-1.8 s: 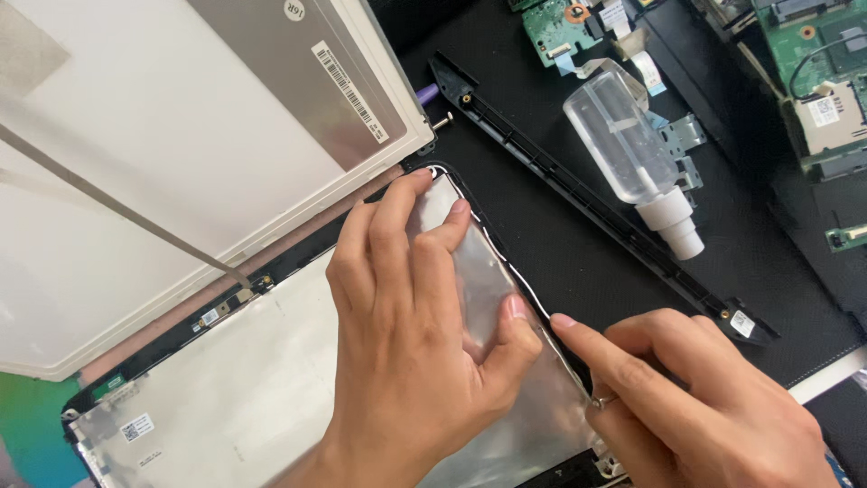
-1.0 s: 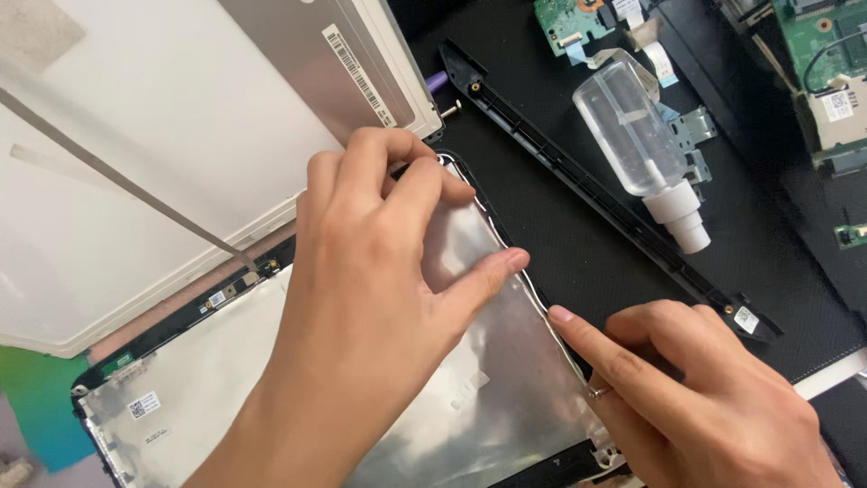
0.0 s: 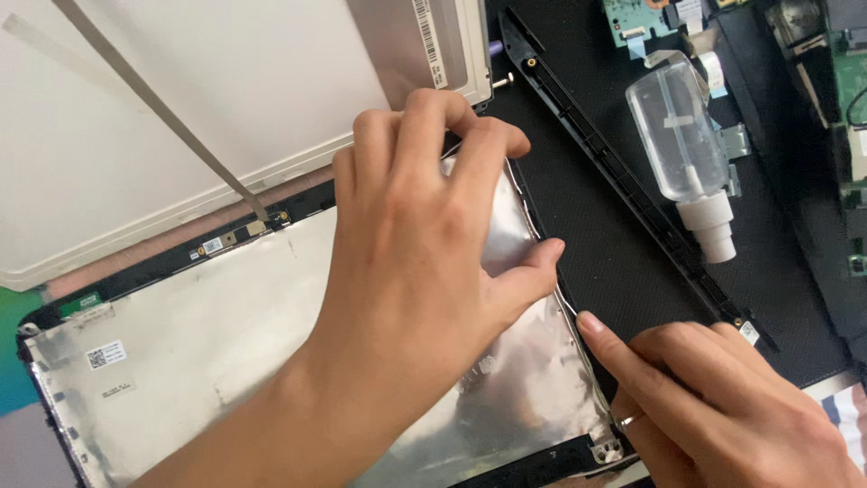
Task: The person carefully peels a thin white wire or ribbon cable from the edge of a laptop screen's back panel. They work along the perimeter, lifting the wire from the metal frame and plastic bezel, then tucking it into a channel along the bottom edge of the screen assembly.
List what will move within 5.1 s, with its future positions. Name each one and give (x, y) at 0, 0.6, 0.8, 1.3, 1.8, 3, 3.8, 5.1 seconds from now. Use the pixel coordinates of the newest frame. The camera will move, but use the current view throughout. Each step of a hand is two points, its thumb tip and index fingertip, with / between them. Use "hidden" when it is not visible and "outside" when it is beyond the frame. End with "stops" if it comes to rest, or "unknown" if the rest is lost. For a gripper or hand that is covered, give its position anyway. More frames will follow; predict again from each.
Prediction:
thin white antenna wire: (564, 298) (577, 309) (580, 310) (580, 309) (603, 372) (597, 367) (588, 369) (603, 374)
small silver screwdriver: (627, 422) (668, 427) (683, 436) (672, 449) (693, 480) (687, 467) (655, 464) (682, 448)
left hand: (549, 249)/(519, 155) (559, 258)/(530, 149) (557, 254)/(535, 144) (588, 325)/(573, 156) (582, 329)/(564, 146) (587, 322)/(551, 156) (586, 327)/(535, 173) (589, 321)/(552, 148)
right hand: (626, 372)/(589, 320) (628, 374)/(607, 336) (632, 387)/(611, 351) (652, 390)/(604, 359) (648, 405)/(627, 396) (633, 383)/(636, 393) (617, 379)/(617, 403) (658, 423)/(630, 399)

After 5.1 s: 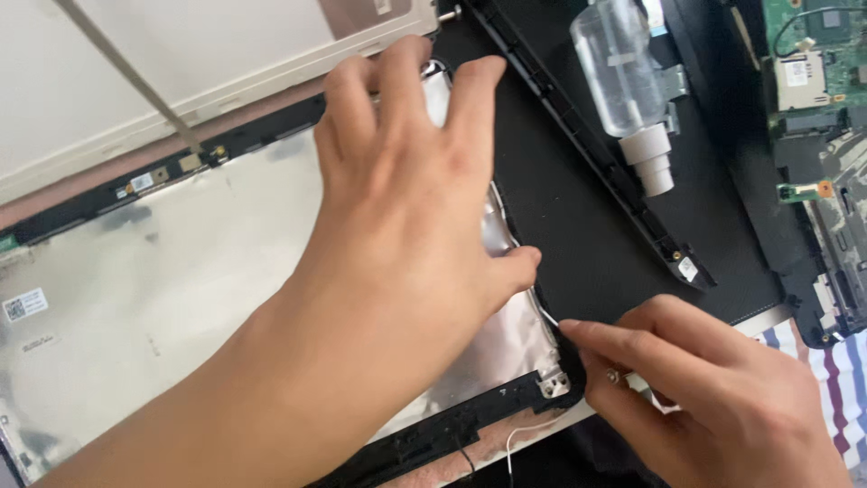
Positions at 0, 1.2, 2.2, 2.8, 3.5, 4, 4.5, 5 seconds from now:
thin white antenna wire: (542, 309) (548, 304) (564, 340) (557, 337) (547, 333) (548, 330) (549, 327) (555, 335)
small silver screwdriver: (616, 377) (658, 410) (647, 397) (631, 417) (632, 393) (641, 452) (635, 463) (631, 438)
left hand: (532, 262)/(486, 74) (541, 324)/(536, 211) (543, 457)/(545, 424) (535, 451)/(544, 426) (518, 405)/(522, 381) (529, 466)/(542, 450) (514, 454)/outside (531, 454)/(523, 469)
right hand: (595, 357)/(569, 334) (596, 385)/(584, 355) (585, 390)/(586, 370) (589, 374)/(577, 358) (589, 343)/(579, 347) (572, 373)/(573, 369) (587, 402)/(576, 392) (599, 406)/(594, 390)

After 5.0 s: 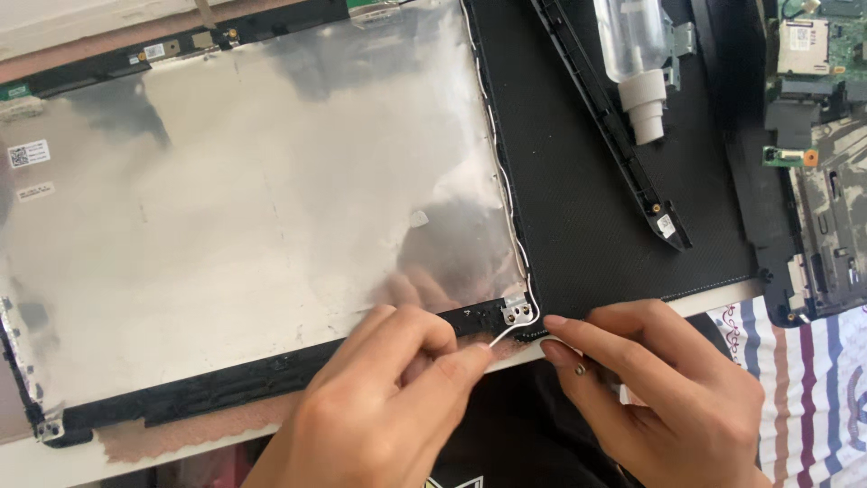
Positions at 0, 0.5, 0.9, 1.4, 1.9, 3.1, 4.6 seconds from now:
small silver screwdriver: (581, 369) (653, 346) (709, 370) (713, 348) hidden (590, 319) (590, 319)
left hand: (480, 355)/(471, 370) (489, 358)/(480, 358) (465, 353)/(473, 334) (486, 370)/(491, 358) (472, 360)/(484, 363) (481, 339)/(474, 331) (507, 342)/(495, 358)
right hand: (557, 339)/(554, 320) (632, 317)/(613, 310) (665, 337)/(630, 306) (671, 324)/(622, 302) (617, 317)/(571, 299) (540, 297)/(550, 299) (547, 293)/(552, 294)

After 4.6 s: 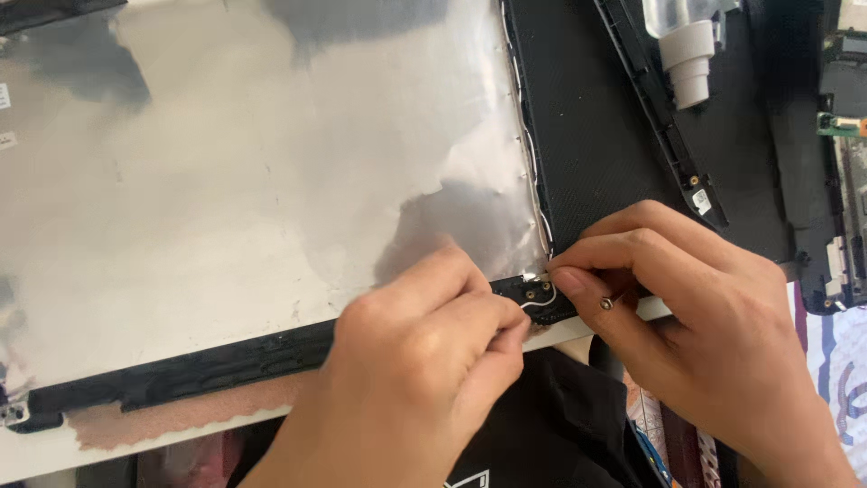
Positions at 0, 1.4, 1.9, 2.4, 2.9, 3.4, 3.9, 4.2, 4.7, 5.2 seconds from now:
thin white antenna wire: (547, 228) (547, 231) (561, 236) (559, 235) (555, 231) (554, 241) (553, 244) (554, 244) (542, 235) (536, 237)
small silver screwdriver: (612, 300) (744, 349) (638, 330) (608, 353) (618, 350) (594, 359) (589, 357) (595, 357) (613, 335) (568, 382)
left hand: (520, 323)/(507, 341) (518, 284)/(520, 289) (531, 284)/(534, 290) (531, 277)/(541, 271) (517, 276)/(533, 278) (487, 295)/(507, 287) (513, 351)/(504, 310) (503, 316)/(494, 316) (493, 322)/(490, 311) (485, 320)/(471, 329)
right hand: (564, 271)/(569, 272) (815, 351)/(713, 347) (657, 334)/(617, 321) (623, 370)/(595, 342) (640, 373)/(608, 347) (585, 372)/(564, 346) (586, 363)/(564, 350) (596, 369)/(569, 353) (599, 308)/(555, 265) (550, 309)/(528, 301)

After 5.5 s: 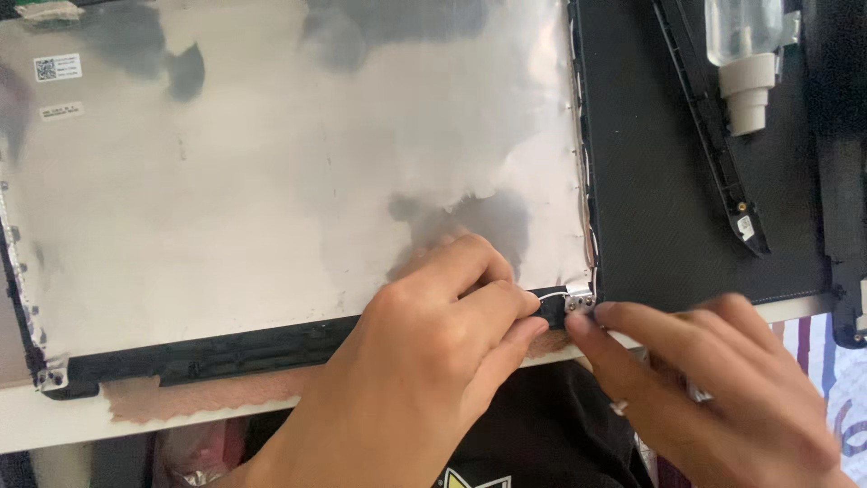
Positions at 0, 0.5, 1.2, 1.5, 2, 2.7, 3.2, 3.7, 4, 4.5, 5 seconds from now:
small silver screwdriver: (622, 405) (635, 380) (651, 348) (645, 340) (647, 344) (646, 347) (627, 401) (646, 408) (608, 393) (599, 395) (605, 392)
left hand: (538, 326)/(516, 336) (536, 322)/(524, 321) (529, 314)/(529, 314) (484, 314)/(548, 295) (488, 315)/(558, 297) (548, 283)/(523, 325) (539, 282)/(510, 328) (532, 310)/(504, 350) (562, 315)/(509, 342) (525, 297)/(517, 322) (488, 349)/(479, 364)
right hand: (624, 355)/(578, 326) (566, 328)/(580, 293) (595, 285)/(593, 279) (599, 290)/(583, 274) (604, 291)/(587, 283) (648, 305)/(585, 295) (585, 353)/(578, 317) (586, 365)/(593, 328) (611, 352)/(576, 310) (596, 332)/(578, 312) (611, 358)/(571, 304)

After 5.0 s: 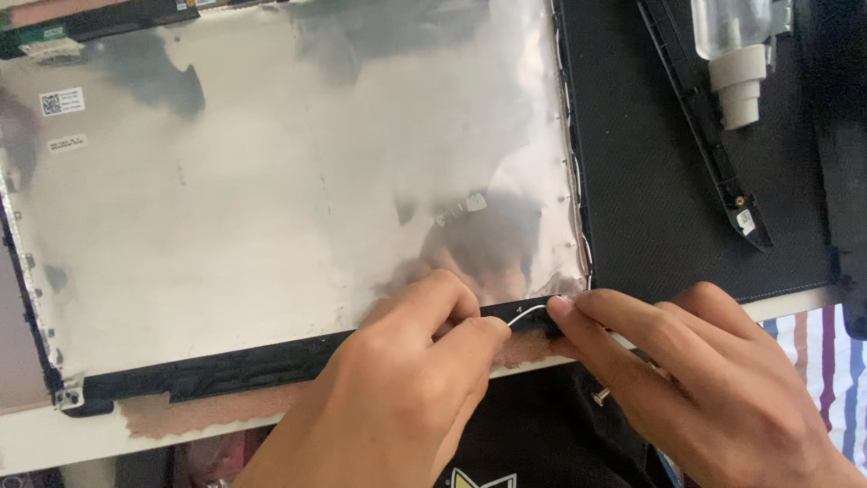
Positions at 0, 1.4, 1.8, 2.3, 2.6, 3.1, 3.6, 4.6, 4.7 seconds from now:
thin white antenna wire: (588, 251) (579, 244) (579, 250) (581, 250) (582, 249) (580, 249) (581, 250) (602, 240) (607, 240)
small silver screwdriver: (604, 394) (639, 420) (670, 434) (683, 422) (657, 413) (661, 360) (665, 376) (683, 372) (686, 372)
left hand: (486, 354)/(478, 369) (464, 343)/(493, 317) (463, 335)/(482, 328) (499, 347)/(504, 312) (513, 332)/(502, 323) (516, 308)/(491, 318) (524, 305)/(500, 332) (550, 302)/(543, 306) (556, 303)/(546, 309)
right hand: (609, 360)/(568, 306) (601, 434)/(554, 297) (587, 349)/(561, 319) (582, 338)/(571, 311) (577, 312)/(580, 305) (591, 273)/(600, 297) (595, 279)/(597, 291) (615, 281)/(616, 285) (615, 281)/(617, 286)

